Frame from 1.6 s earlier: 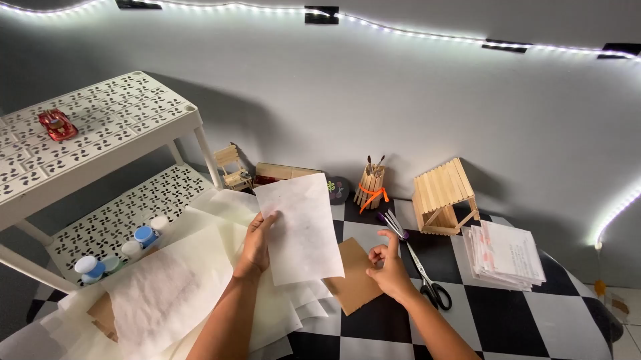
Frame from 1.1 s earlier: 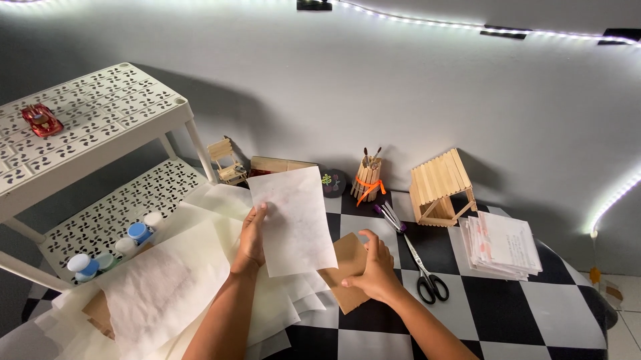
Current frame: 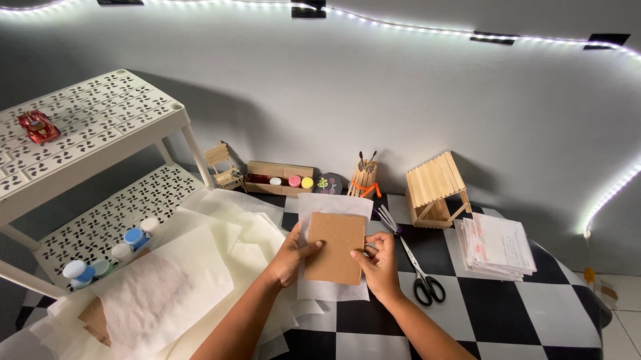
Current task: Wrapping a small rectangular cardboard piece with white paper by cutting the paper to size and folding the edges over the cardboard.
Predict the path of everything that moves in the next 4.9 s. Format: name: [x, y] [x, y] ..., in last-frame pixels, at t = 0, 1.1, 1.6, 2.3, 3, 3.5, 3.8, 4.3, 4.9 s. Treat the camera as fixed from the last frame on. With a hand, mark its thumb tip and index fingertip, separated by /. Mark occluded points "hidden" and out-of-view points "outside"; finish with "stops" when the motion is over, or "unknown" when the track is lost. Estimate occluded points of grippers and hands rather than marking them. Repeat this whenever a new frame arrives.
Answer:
white paper sheet: [334, 247] [336, 248] [345, 238] [353, 231] [320, 210] [336, 249] [330, 240] [320, 216] [302, 197]
brown rectangular cardboard piece: [335, 248] [335, 248] [344, 237] [350, 229] [318, 205] [334, 252] [324, 241] [315, 212] [297, 194]
black-handled scissors: [421, 276] [421, 276] [421, 276] [421, 276] [419, 272] [416, 266] [420, 264] [428, 266] [340, 268]
left hand: [322, 240]/[322, 218] [321, 245]/[320, 223] [320, 240]/[320, 231] [338, 253]/[333, 233] [304, 220]/[297, 211] [312, 251]/[317, 236] [307, 243]/[305, 219] [297, 222]/[286, 198] [285, 209]/[268, 196]
right hand: [353, 252]/[371, 242] [362, 244]/[372, 259] [362, 247]/[362, 238] [359, 246]/[363, 244] [423, 275]/[429, 274] [428, 284]/[418, 258] [430, 277]/[426, 267] [449, 274]/[430, 266] [347, 289]/[341, 275]

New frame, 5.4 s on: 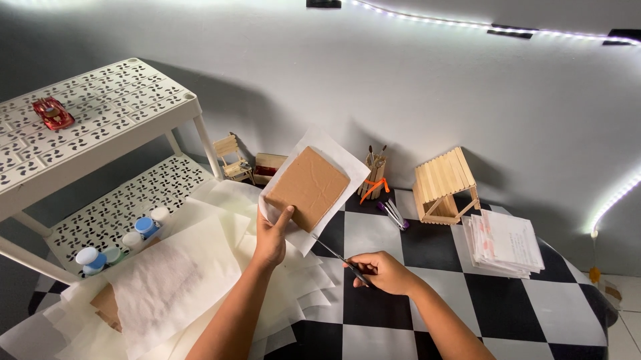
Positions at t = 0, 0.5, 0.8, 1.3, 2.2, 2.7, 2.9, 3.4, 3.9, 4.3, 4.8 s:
white paper sheet: [312, 192] [313, 192] [314, 191] [319, 198] [346, 246] [348, 239] [354, 233] [361, 221] [358, 221] [305, 187] [298, 185]
brown rectangular cardboard piece: [307, 189] [309, 189] [311, 190] [319, 196] [342, 245] [350, 237] [357, 231] [367, 220] [361, 218] [305, 185] [298, 183]
black-handled scissors: [347, 262] [347, 261] [367, 252] [388, 232] [402, 228] [396, 230] [403, 224] [414, 226] [413, 227] [368, 243] [348, 256]
left hand: [295, 204]/[279, 191] [296, 204]/[280, 190] [297, 204]/[282, 190] [304, 208]/[291, 191] [321, 242]/[322, 221] [332, 238]/[330, 228] [323, 253]/[322, 233] [333, 267]/[347, 238] [341, 232]/[343, 225] [293, 209]/[296, 214] [287, 208]/[289, 201]
right hand: [352, 285]/[344, 266] [354, 282]/[345, 266] [364, 268]/[359, 254] [386, 245]/[380, 232] [390, 236]/[387, 221] [375, 237]/[386, 223] [381, 234]/[395, 224] [386, 230]/[402, 224] [383, 229]/[401, 225] [360, 244]/[354, 243] [340, 264]/[339, 270]

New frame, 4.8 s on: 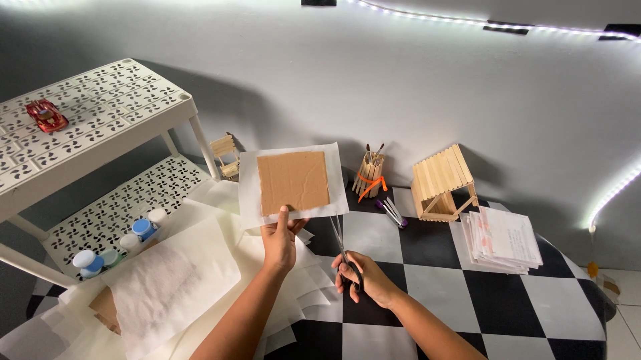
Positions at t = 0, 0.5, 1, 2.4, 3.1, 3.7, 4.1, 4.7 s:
white paper sheet: [293, 185] [297, 186] [297, 185] [328, 214] [347, 237] [347, 223] [325, 201] [323, 220]
brown rectangular cardboard piece: [293, 183] [297, 184] [297, 184] [337, 232] [349, 236] [347, 220] [326, 200] [329, 203]
black-handled scissors: [345, 256] [345, 255] [345, 254] [389, 227] [382, 234] [383, 230] [394, 244] [386, 260]
left hand: [283, 208]/[285, 201] [287, 209]/[285, 200] [286, 209]/[289, 204] [317, 223]/[317, 219] [335, 234]/[337, 221] [326, 241]/[335, 218] [309, 226]/[312, 199] [311, 228]/[314, 200]
right hand: [337, 264]/[336, 269] [336, 264]/[336, 265] [336, 264]/[336, 265] [391, 223]/[369, 226] [358, 242]/[367, 226] [362, 236]/[370, 231] [388, 259]/[386, 248] [385, 286]/[378, 269]

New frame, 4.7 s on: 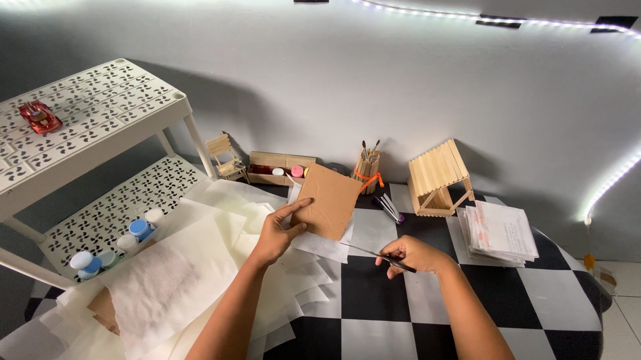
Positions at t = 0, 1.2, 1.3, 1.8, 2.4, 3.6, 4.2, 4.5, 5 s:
white paper sheet: [319, 219] [348, 232] [353, 230] [338, 241] [335, 233] [339, 236] [338, 239] [333, 232] [327, 237]
brown rectangular cardboard piece: [325, 202] [350, 219] [354, 223] [336, 252] [333, 245] [334, 252] [333, 253] [331, 245] [328, 236]
black-handled scissors: [384, 258] [394, 226] [398, 223] [378, 235] [414, 236] [414, 248] [415, 248] [412, 246] [421, 218]
left hand: [308, 227]/[311, 199] [330, 242]/[332, 214] [331, 245]/[338, 220] [326, 237]/[329, 217] [320, 233]/[311, 191] [321, 234]/[313, 191] [321, 235]/[310, 191] [318, 227]/[301, 184] [316, 225]/[308, 202]
right hand: [383, 283]/[376, 266] [369, 227]/[376, 219] [372, 230]/[388, 229] [354, 245]/[369, 240] [408, 258]/[404, 235] [415, 274]/[405, 254] [408, 272]/[412, 264] [417, 275]/[414, 250] [422, 233]/[430, 222]

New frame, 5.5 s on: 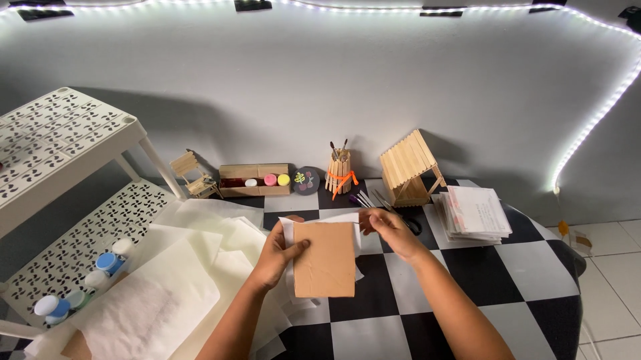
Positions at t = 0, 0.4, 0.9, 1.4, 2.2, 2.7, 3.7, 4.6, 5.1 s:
white paper sheet: [322, 248] [340, 278] [339, 220] [332, 236] [325, 227] [310, 217] [323, 229] stops
brown rectangular cardboard piece: [324, 259] [330, 306] [330, 220] [329, 213] [317, 209] [297, 200] [310, 215] [313, 212] [316, 212]
purple and silver stapler: [364, 200] [364, 200] [364, 200] [364, 200] [364, 200] [367, 223] [341, 256] [343, 252] [361, 253]
left hand: [314, 245]/[306, 221] [325, 278]/[331, 247] [282, 220]/[285, 207] [326, 246]/[323, 241] [313, 242]/[305, 237] [304, 231]/[293, 226] [329, 245]/[320, 233] [321, 245]/[313, 240] [325, 245]/[314, 232]
right hand: [366, 213]/[354, 214] [345, 267]/[347, 269] [362, 221]/[362, 218] [332, 250]/[334, 241] [369, 221]/[363, 220] [366, 230]/[374, 228] [323, 256]/[322, 245] [333, 253]/[330, 247] [345, 237]/[352, 244]

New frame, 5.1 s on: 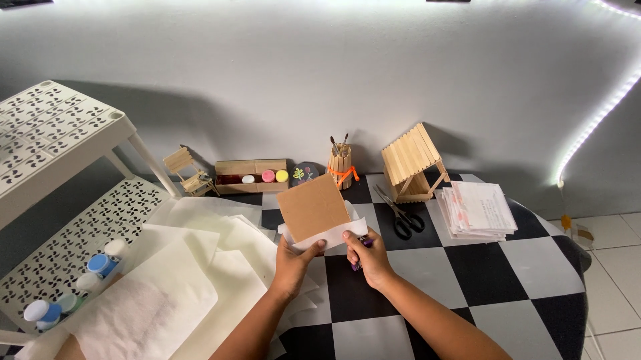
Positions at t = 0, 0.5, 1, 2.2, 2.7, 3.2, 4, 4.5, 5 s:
white paper sheet: [320, 228] [319, 228] [320, 228] [312, 239] [324, 232] [321, 238] [326, 211] [301, 200] [303, 197]
brown rectangular cardboard piece: [314, 208] [311, 207] [313, 208] [321, 229] [325, 231] [321, 236] [327, 212] [303, 199] [304, 196]
purple and silver stapler: [360, 250] [354, 256] [355, 255] [395, 230] [395, 230] [395, 230] [395, 230] [383, 216] [361, 237]
left hand: [323, 242]/[311, 229] [323, 239]/[304, 223] [323, 239]/[304, 226] [290, 223]/[294, 212] [290, 222]/[295, 221] [297, 226]/[299, 224] [322, 241]/[310, 225] [302, 227]/[295, 221] [304, 227]/[300, 222]
right hand: [344, 233]/[350, 240] [345, 231]/[345, 234] [347, 230]/[346, 236] [348, 222]/[342, 245] [358, 226]/[357, 224] [349, 234]/[345, 222] [341, 232]/[343, 236] [374, 211]/[382, 208] [351, 250]/[356, 218]

